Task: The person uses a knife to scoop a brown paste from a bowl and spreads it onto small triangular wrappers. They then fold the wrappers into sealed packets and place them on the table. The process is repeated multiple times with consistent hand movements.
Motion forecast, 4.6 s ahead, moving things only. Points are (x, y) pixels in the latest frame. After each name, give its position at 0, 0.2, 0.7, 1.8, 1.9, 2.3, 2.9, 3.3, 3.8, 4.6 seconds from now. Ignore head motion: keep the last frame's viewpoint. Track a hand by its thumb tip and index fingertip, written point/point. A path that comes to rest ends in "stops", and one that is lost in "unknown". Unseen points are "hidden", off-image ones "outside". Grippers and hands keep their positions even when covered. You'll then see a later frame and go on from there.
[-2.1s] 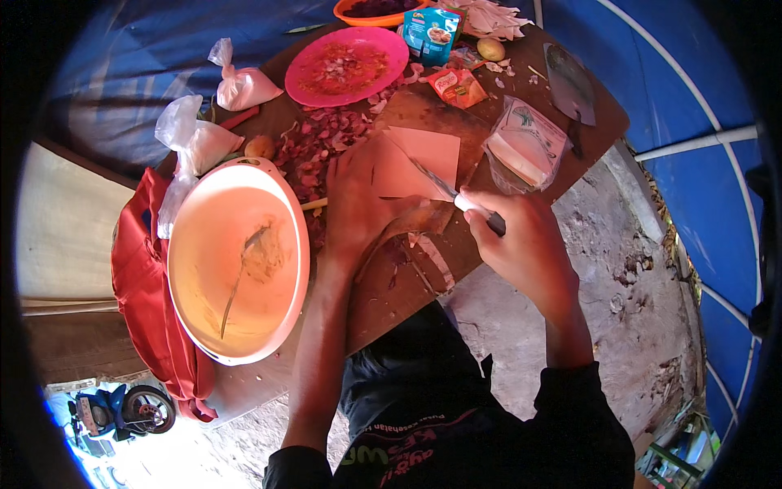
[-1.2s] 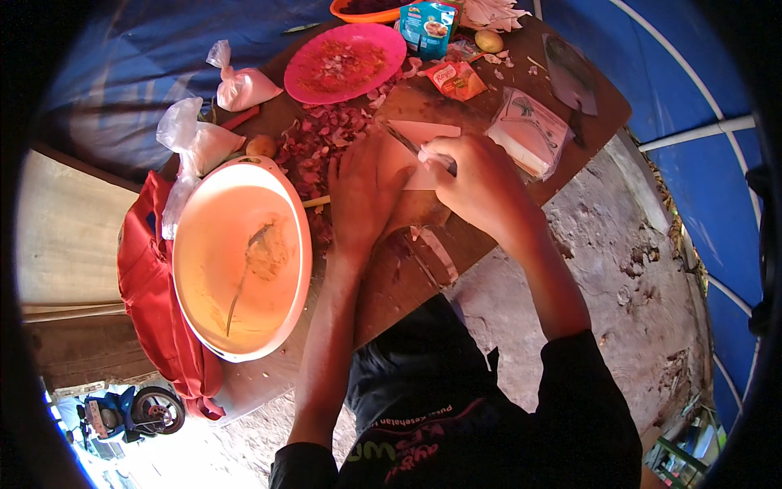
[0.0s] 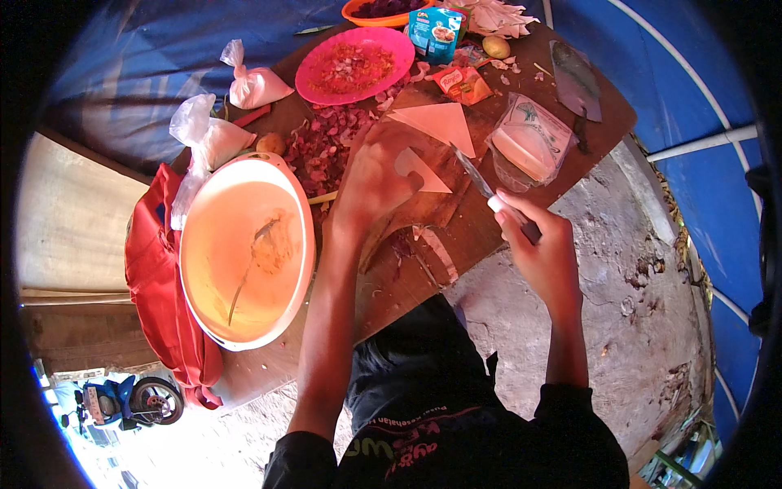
knife with grey and white handle: (491, 198) (504, 218) (477, 221) (444, 222) (443, 223) (444, 224) (439, 219) (438, 211) (444, 220) (436, 222)
triangular wrapper with paste: (424, 174) (430, 178) (410, 178) (409, 176) stops
left hand: (412, 180)/(422, 146) (408, 176)/(422, 152) (405, 180)/(384, 160) (411, 211)/(389, 178) (411, 210)/(389, 177) (410, 210)/(386, 178) stops
right hand: (501, 215)/(501, 194) (514, 235)/(514, 214) (491, 242)/(489, 216) (457, 240)/(453, 219) (455, 239)/(451, 217) (457, 242)/(451, 220) (452, 232)/(446, 212) (450, 223)/(450, 209) (451, 236)/(452, 223) (443, 234)/(445, 220)

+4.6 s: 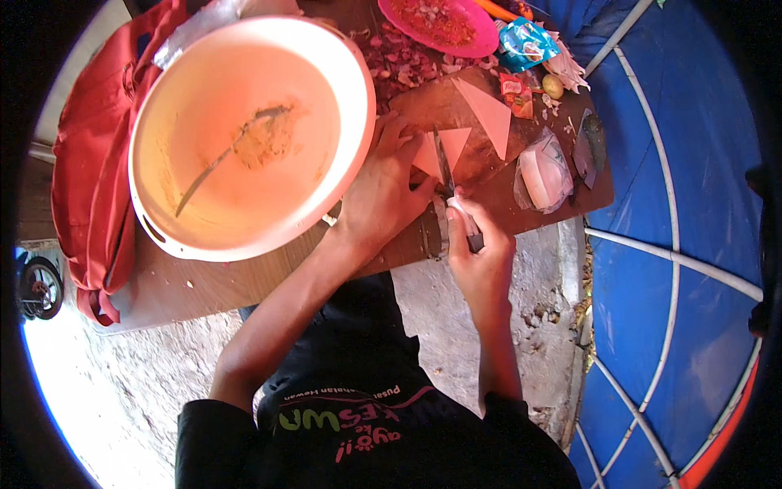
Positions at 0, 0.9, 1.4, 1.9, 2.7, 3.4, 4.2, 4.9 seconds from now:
knife with grey and white handle: (451, 196) (491, 105) (497, 84) (374, 120) (317, 137) outside outside outside
triangular wrapper with paste: (456, 143) (460, 127) (484, 135) (168, 42) (184, 57) (149, 18) hidden hidden
small triangular wrapper: (428, 156) (432, 152) hidden hidden hidden (417, 141) stops
left hand: (426, 174)/(421, 135) (427, 152)/(431, 134) (473, 125)/(464, 123) (155, 27)/(179, 29) (174, 45)/(192, 44) (134, 1)/outside unknown
right hand: (454, 210)/(458, 197) (491, 132)/(506, 115) (508, 110)/(519, 96) (421, 121)/(421, 93) (343, 134)/(347, 112) outside outside outside

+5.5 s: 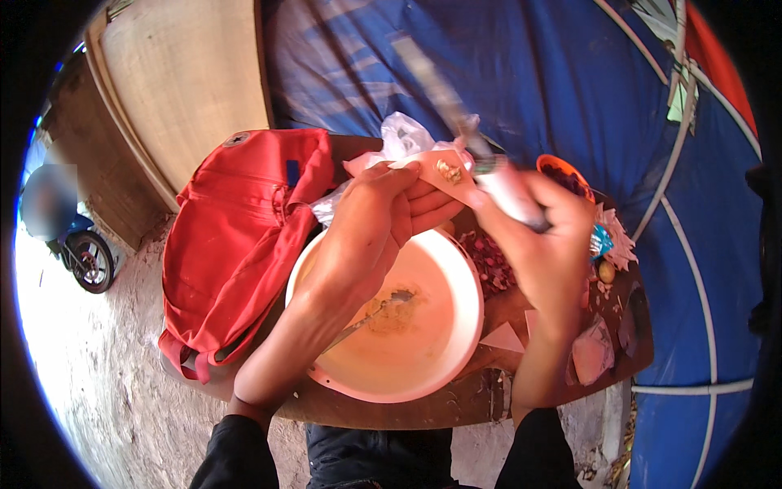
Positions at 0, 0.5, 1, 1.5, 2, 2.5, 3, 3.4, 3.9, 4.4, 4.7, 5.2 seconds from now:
knife with grey and white handle: (480, 156) (454, 151) (498, 142) (471, 168) (464, 175) (470, 179) (471, 183) (475, 188) (526, 192) (507, 197) stops
triangular wrapper with paste: (447, 171) (433, 182) (431, 158) (401, 132) (402, 131) (401, 132) (396, 130) (389, 128) (366, 126) (412, 162) (414, 166) (427, 171)
left hand: (414, 154)/(454, 154) (435, 174)/(464, 176) (392, 150)/(426, 144) (358, 124)/(387, 116) (359, 121)/(393, 112) (357, 123)/(390, 117) (349, 128)/(387, 124) (344, 130)/(378, 124) (317, 109)/(352, 100) (372, 120)/(410, 121) (379, 124)/(416, 126) (389, 130)/(435, 145)
right hand: (481, 195)/(491, 178) (455, 181)/(461, 169) (497, 155)/(504, 142) (485, 197)/(479, 150) (471, 202)/(459, 155) (476, 206)/(461, 167) (485, 215)/(467, 174) (487, 220)/(472, 179) (510, 214)/(514, 188) (489, 203)/(504, 206) (483, 207)/(495, 204) (485, 206)/(490, 195)

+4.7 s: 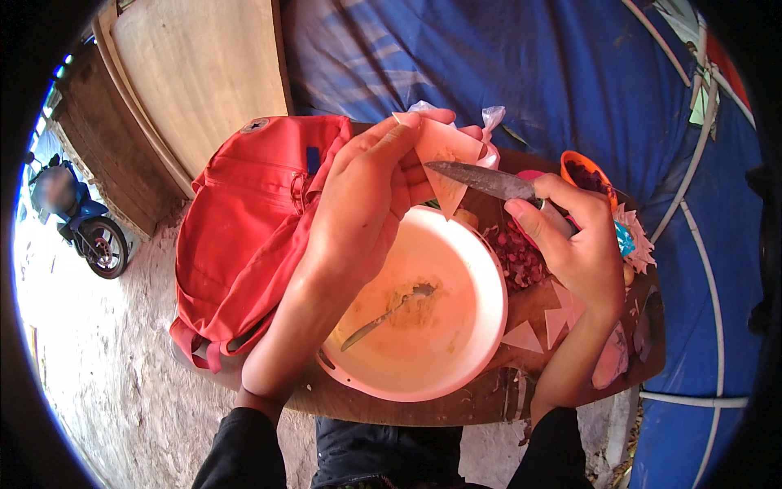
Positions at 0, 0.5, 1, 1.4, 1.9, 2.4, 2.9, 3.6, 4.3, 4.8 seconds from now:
knife with grey and white handle: (533, 194) (533, 189) (540, 188) (544, 187) (546, 186) (551, 185) (554, 173) (641, 184) (517, 249) (487, 307)
triangular wrapper with paste: (445, 156) (458, 163) (465, 164) (467, 164) (467, 162) (469, 162) (478, 192) (589, 174) (414, 129) (472, 169)
left hand: (409, 111)/(447, 115) (419, 118)/(467, 136) (426, 118)/(466, 137) (423, 117)/(460, 135) (422, 116)/(460, 135) (422, 118)/(461, 135) (452, 146)/(483, 163) (543, 121)/(543, 157) (394, 83)/(414, 104) (457, 114)/(486, 153)
right hand: (514, 203)/(526, 200) (516, 202)/(520, 190) (523, 191)/(522, 196) (526, 192)/(528, 199) (528, 190)/(524, 195) (538, 185)/(540, 200) (514, 173)/(506, 171) (612, 165)/(604, 167) (509, 260)/(511, 247) (487, 319)/(477, 308)

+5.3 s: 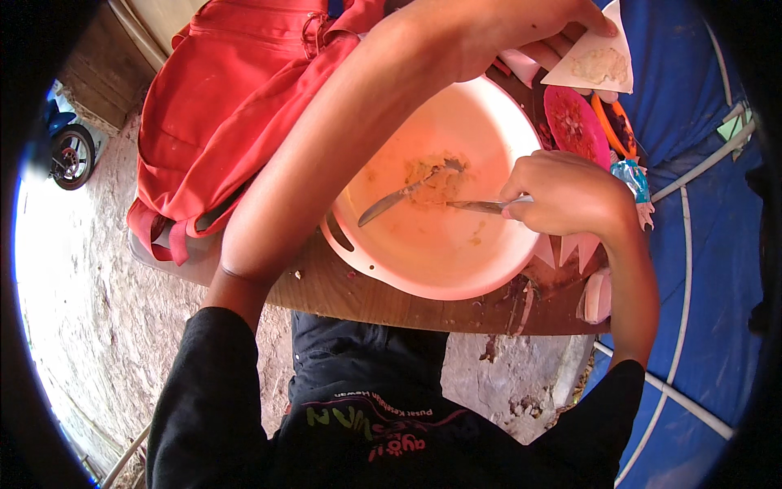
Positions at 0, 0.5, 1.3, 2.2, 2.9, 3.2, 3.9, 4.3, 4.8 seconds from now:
knife with grey and white handle: (507, 207) (486, 224) (669, 112) (656, 103) (664, 120) (664, 125) (678, 125) (680, 120) (673, 117)
triangular wrapper with paste: (598, 61) (592, 64) (570, 48) (573, 79) (578, 85) (574, 80) (560, 56) (574, 63) (566, 86)
left hand: (610, 15)/(618, 63) (601, 23)/(608, 60) (574, 15)/(588, 25) (571, 34)/(586, 29) (591, 45)/(589, 34) (584, 40)/(587, 29) (572, 18)/(576, 10) (579, 33)/(586, 20) (569, 66)/(587, 57)
right hand: (523, 213)/(525, 208) (489, 223)/(480, 223) (650, 128)/(636, 90) (628, 126)/(627, 88) (645, 142)/(641, 106) (649, 147)/(646, 116) (639, 131)/(653, 88) (641, 127)/(651, 89) (637, 122)/(645, 86)

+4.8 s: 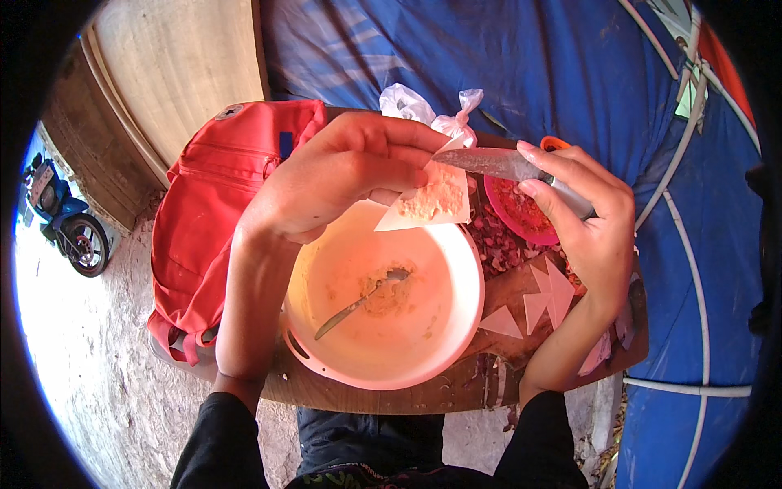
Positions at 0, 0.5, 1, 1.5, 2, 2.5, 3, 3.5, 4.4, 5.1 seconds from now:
knife with grey and white handle: (540, 175) (548, 174) (551, 175) (538, 200) (521, 285) (507, 303) stops
triangular wrapper with paste: (436, 196) (431, 207) (429, 209) (418, 152) (392, 100) (446, 148) (461, 155) (483, 171) (477, 173) (504, 193)
left hand: (429, 179)/(457, 154) (421, 191)/(449, 162) (417, 203)/(456, 164) (401, 133)/(417, 102) (371, 93)/(391, 71) (424, 128)/(427, 96) (436, 133)/(446, 96) (461, 167)/(484, 128) (475, 178)/(483, 132) (485, 207)/(484, 87)
right hand: (532, 186)/(527, 147) (536, 188)/(531, 149) (541, 188)/(536, 149) (533, 177)/(523, 186) (514, 267)/(511, 269) (515, 207)/(528, 185) (497, 185)/(507, 169) (507, 195)/(517, 198) (491, 197)/(507, 192) (504, 208)/(536, 184)

